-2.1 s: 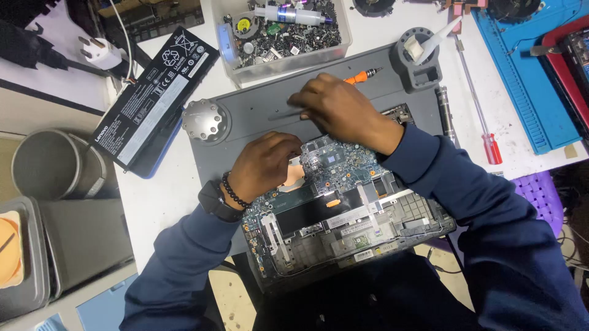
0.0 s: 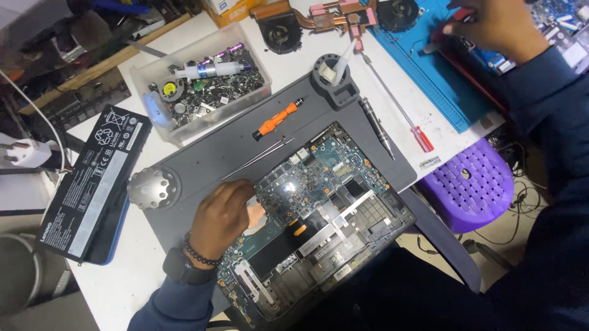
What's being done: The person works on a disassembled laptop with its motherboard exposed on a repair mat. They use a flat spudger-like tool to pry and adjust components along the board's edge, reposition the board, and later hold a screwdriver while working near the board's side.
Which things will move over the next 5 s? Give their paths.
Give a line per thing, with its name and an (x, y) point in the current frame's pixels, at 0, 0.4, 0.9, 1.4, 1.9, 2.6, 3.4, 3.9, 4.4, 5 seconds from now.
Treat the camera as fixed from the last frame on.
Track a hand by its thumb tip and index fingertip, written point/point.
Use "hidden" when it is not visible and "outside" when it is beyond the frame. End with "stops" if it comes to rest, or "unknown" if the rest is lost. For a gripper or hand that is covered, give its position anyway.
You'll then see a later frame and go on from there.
flat metal spudger: (442, 44) (440, 42) (437, 40) (434, 38) (432, 38) hidden hidden outside (456, 34) (306, 126)
left hand: (237, 198)/(254, 192) (237, 199)/(254, 191) (232, 200)/(250, 192) (230, 201)/(249, 192) (229, 201)/(250, 190) (230, 200)/(248, 193) (238, 199)/(252, 191) (239, 198)/(251, 190) (236, 199)/(247, 188) (237, 193)/(241, 189)
right hand: (448, 30)/(454, 7) (424, 54)/(415, 37) (440, 43)/(433, 37) (444, 33)/(430, 29) (446, 35)/(444, 26) (438, 30)/(436, 21) unknown

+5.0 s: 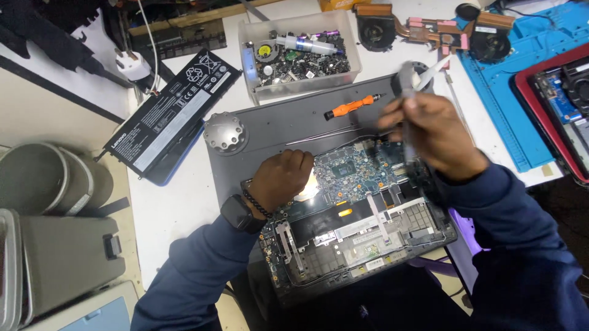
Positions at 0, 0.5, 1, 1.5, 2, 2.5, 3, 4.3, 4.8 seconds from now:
flat metal spudger: (408, 115) (358, 102) (349, 111) (354, 108) (352, 101) (324, 163) (331, 108) (298, 111) (298, 111)
long metal tweezers: (319, 137) (319, 137) (319, 137) (319, 137) (319, 137) (319, 137) (319, 137) (369, 91) (353, 105)
right hand: (406, 106)/(386, 111) (348, 103)/(343, 113) (333, 113)/(332, 122) (336, 113)/(337, 122) (337, 112)/(341, 109) (322, 142)/(317, 148) (349, 110)/(329, 99) (363, 94)/(373, 80) (343, 112)/(340, 107)

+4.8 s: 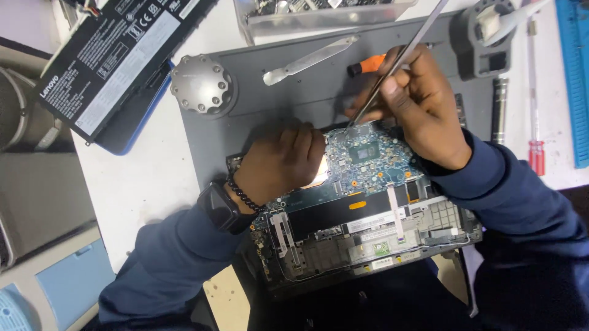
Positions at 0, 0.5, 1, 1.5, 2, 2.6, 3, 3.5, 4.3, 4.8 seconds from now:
long metal tweezers: (398, 63) (396, 74) (393, 85) (364, 153) (350, 134) (346, 135) (346, 140) (359, 142) (451, 107) (401, 122)
left hand: (308, 135)/(311, 137) (309, 128)/(310, 135) (311, 129)/(310, 136) (309, 131)/(309, 139) (310, 137)/(308, 143) (313, 137)/(307, 146) (316, 134)/(308, 137) (311, 136)/(309, 142) (318, 159)/(304, 143) (308, 174)/(288, 148)
right hand: (388, 83)/(381, 70) (372, 94)/(385, 78) (370, 101)/(389, 87) (363, 130)/(352, 135) (348, 124)/(341, 127) (352, 115)/(338, 126) (345, 124)/(337, 133) (368, 111)/(350, 128) (438, 93)/(432, 94) (404, 112)/(394, 111)

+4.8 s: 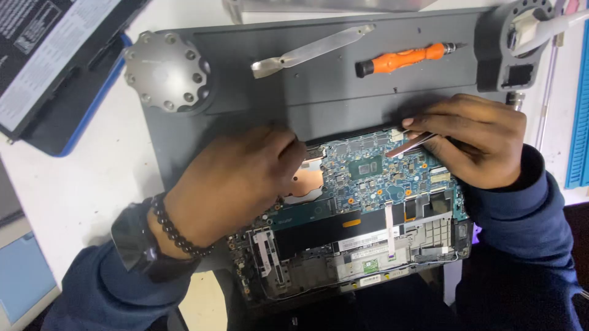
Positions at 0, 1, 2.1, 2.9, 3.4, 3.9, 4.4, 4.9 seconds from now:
long metal tweezers: (419, 141) (340, 157) (354, 160) (433, 138) (461, 114) (549, 127) (536, 88) (530, 94)
left hand: (304, 189)/(283, 160) (291, 148)/(282, 157) (300, 148)/(306, 150) (278, 151)/(324, 140) (406, 130)/(411, 124) (414, 111)/(408, 113) (410, 113)/(411, 106) (413, 103)/(412, 100)
right hand: (424, 131)/(411, 126) (343, 146)/(341, 140) (375, 141)/(362, 140) (445, 123)/(427, 123) (431, 122)/(439, 105) (531, 133)/(496, 135) (510, 104)/(520, 90) (501, 105)/(532, 90)

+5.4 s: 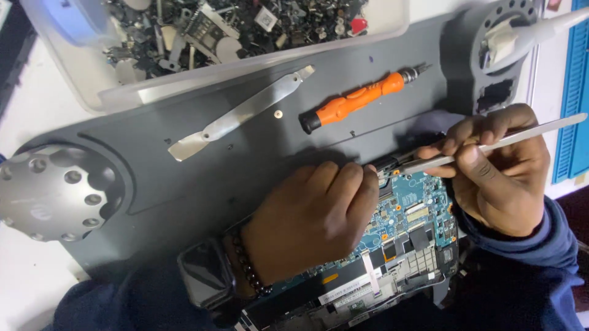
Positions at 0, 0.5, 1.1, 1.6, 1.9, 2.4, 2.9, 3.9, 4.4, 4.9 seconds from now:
long metal tweezers: (488, 145) (483, 147) (486, 155) (464, 158) (452, 158) (439, 157) (426, 166) (437, 165) (437, 160) (441, 163)
left hand: (374, 180)/(366, 177) (378, 191)/(368, 196) (371, 192)/(370, 190) (372, 191)/(370, 195) (372, 193)/(373, 189) (379, 199)/(378, 192) (376, 200)/(377, 188) (376, 198)/(375, 190) (380, 195)/(382, 190) (369, 195)/(378, 187)
right hand: (466, 150)/(484, 142) (462, 156)/(477, 141) (473, 156)/(486, 136) (466, 172)/(491, 158) (478, 165)/(458, 150) (431, 174)/(432, 151) (447, 176)/(438, 160) (422, 185)/(431, 156) (419, 177)/(426, 160) (422, 179)/(425, 163)

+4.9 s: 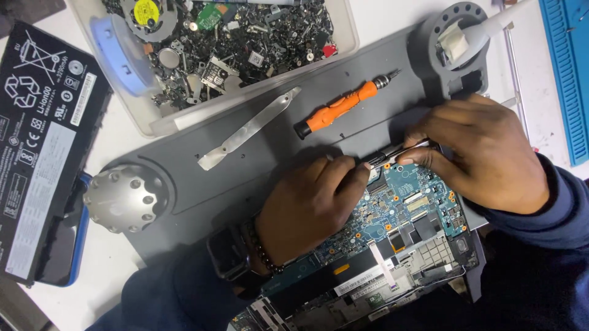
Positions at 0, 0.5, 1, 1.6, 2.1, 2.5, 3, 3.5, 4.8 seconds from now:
left hand: (356, 178)/(363, 170) (350, 174)/(365, 167) (341, 183)/(366, 168) (358, 180)/(367, 170) (365, 181)/(366, 172) (366, 181)/(370, 169) (367, 185)/(371, 169) (352, 181)/(365, 175) (359, 188)/(365, 172)

